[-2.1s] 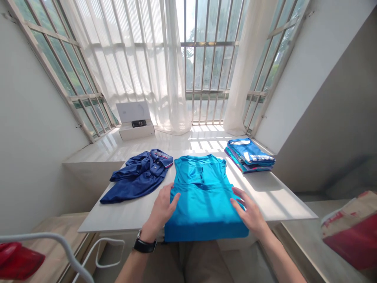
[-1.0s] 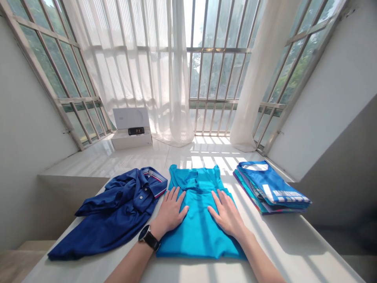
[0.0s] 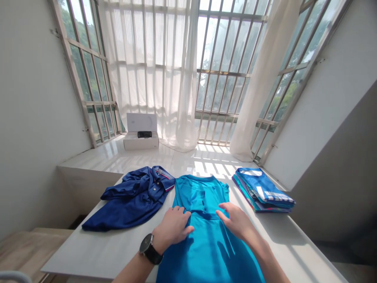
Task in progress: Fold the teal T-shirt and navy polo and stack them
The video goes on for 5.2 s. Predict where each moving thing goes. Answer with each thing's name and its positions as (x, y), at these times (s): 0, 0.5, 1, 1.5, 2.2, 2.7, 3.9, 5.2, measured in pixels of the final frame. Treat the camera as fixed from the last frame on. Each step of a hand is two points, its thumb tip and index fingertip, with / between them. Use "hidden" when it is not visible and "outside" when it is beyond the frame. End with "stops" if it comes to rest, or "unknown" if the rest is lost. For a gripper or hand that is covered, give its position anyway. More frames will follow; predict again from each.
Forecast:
teal T-shirt: (205, 228) (200, 217) (201, 222) (201, 221) (201, 222) (201, 222) (202, 222) (207, 219)
left hand: (193, 227)/(191, 214) (189, 189)/(190, 185) (184, 181)/(185, 182) (183, 183)/(185, 180) (195, 190)/(196, 191) (202, 207)/(201, 206) (200, 211)/(198, 209) (183, 182)/(182, 179)
right hand: (217, 211)/(215, 208) (202, 187)/(203, 191) (204, 184)/(204, 188) (206, 185)/(205, 186) (203, 192)/(206, 198) (208, 214)/(208, 210) (210, 212)/(208, 208) (188, 185)/(187, 181)

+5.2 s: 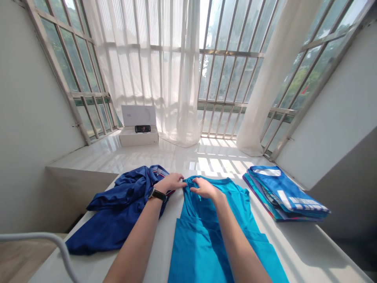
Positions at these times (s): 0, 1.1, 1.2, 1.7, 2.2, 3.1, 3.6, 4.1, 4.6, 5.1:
left hand: (186, 185)/(185, 181) (192, 173)/(189, 177) (190, 174)/(189, 177) (185, 177)/(184, 177) (187, 183)/(182, 183) (190, 182)/(191, 180) (191, 180)/(190, 180) (191, 180)/(189, 181) (192, 180)/(191, 177) (219, 218)/(215, 217)
right hand: (192, 188)/(191, 183) (192, 183)/(200, 185) (193, 183)/(201, 185) (199, 185)/(204, 188) (198, 184)/(200, 186) (202, 191)/(203, 190) (204, 192)/(206, 188) (206, 180)/(209, 182) (215, 197)/(214, 192) (219, 195)/(220, 189)

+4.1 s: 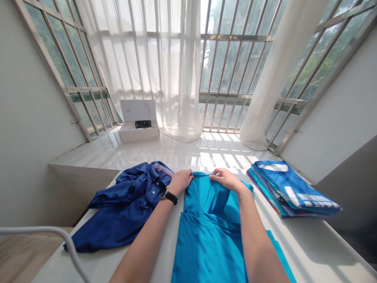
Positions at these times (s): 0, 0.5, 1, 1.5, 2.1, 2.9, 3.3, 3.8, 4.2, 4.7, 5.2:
teal T-shirt: (219, 225) (219, 225) (218, 227) (217, 230) (227, 253) (224, 251) (223, 249) (223, 247) (223, 249) (223, 242) (231, 263)
left hand: (193, 177)/(191, 177) (194, 177)/(193, 173) (223, 215)/(219, 214) (219, 228)/(221, 240) (203, 223)/(204, 218) (206, 231)/(204, 228) (201, 241)/(206, 235) (198, 237)/(204, 238) (202, 239)/(204, 229) (198, 225)/(192, 226) (194, 256)/(199, 254)
right hand: (209, 176)/(212, 178) (218, 194)/(217, 188) (222, 191)/(223, 185) (221, 184)/(222, 180) unknown

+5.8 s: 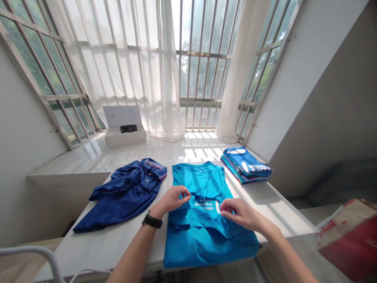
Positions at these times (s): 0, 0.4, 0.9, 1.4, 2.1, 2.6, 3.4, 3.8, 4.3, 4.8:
teal T-shirt: (206, 212) (207, 212) (203, 208) (203, 208) (203, 207) (201, 205) (201, 202) (200, 202) (201, 204) (202, 206)
left hand: (189, 197)/(190, 199) (193, 200)/(193, 196) (206, 199)/(203, 194) (186, 178)/(186, 178) (194, 174)/(193, 176) (197, 174)/(196, 176) (191, 162)/(186, 166) (190, 159)/(187, 165) (202, 169)/(200, 171) (199, 184)/(197, 184)
right hand: (220, 211)/(221, 214) (220, 190)/(220, 194) (204, 169)/(204, 173) (198, 184)/(201, 187) (199, 185)/(200, 183) (199, 184)/(200, 183) (202, 179)/(201, 181) (199, 187)/(198, 189) (205, 174)/(205, 178) (204, 178)/(206, 186)

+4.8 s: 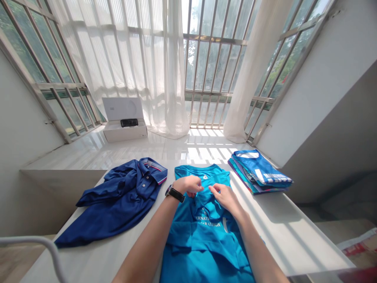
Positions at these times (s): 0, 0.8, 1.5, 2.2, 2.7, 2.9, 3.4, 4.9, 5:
teal T-shirt: (206, 221) (205, 222) (205, 221) (206, 220) (211, 229) stops
left hand: (204, 193)/(201, 193) (205, 202)/(201, 198) (213, 217)/(209, 211) (190, 176)/(192, 175) (188, 201)/(188, 200) (185, 242)/(184, 234) (179, 246)/(185, 239) (180, 214)/(175, 209) (180, 208)/(176, 206)
right hand: (209, 186)/(211, 194) (214, 186)/(212, 184) (214, 185)/(213, 184) (212, 188)/(212, 183) (213, 192)/(213, 186) (237, 222)/(235, 219) (258, 274)/(248, 248) (239, 216)/(240, 213) (240, 212)/(242, 211)

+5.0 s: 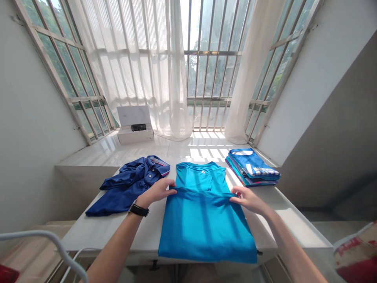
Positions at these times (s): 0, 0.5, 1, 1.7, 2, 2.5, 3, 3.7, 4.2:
teal T-shirt: (205, 209) (206, 208) (205, 208) (206, 209) (205, 208) (202, 210) (203, 225) (200, 202) (201, 199)
left hand: (178, 192)/(175, 192) (174, 188)/(174, 186) (177, 189)/(175, 185) (185, 198)/(186, 187) (188, 212)/(186, 194) (171, 249)/(186, 230) (153, 249)/(157, 242) (169, 182)/(168, 183) (190, 200)/(195, 191)
right hand: (229, 198)/(232, 198) (228, 190)/(229, 189) (229, 193)/(234, 197) (224, 199)/(223, 190) (222, 210)/(224, 195) (252, 256)/(239, 233) (262, 262)/(253, 251) (223, 179)/(223, 183) (203, 209)/(204, 196)

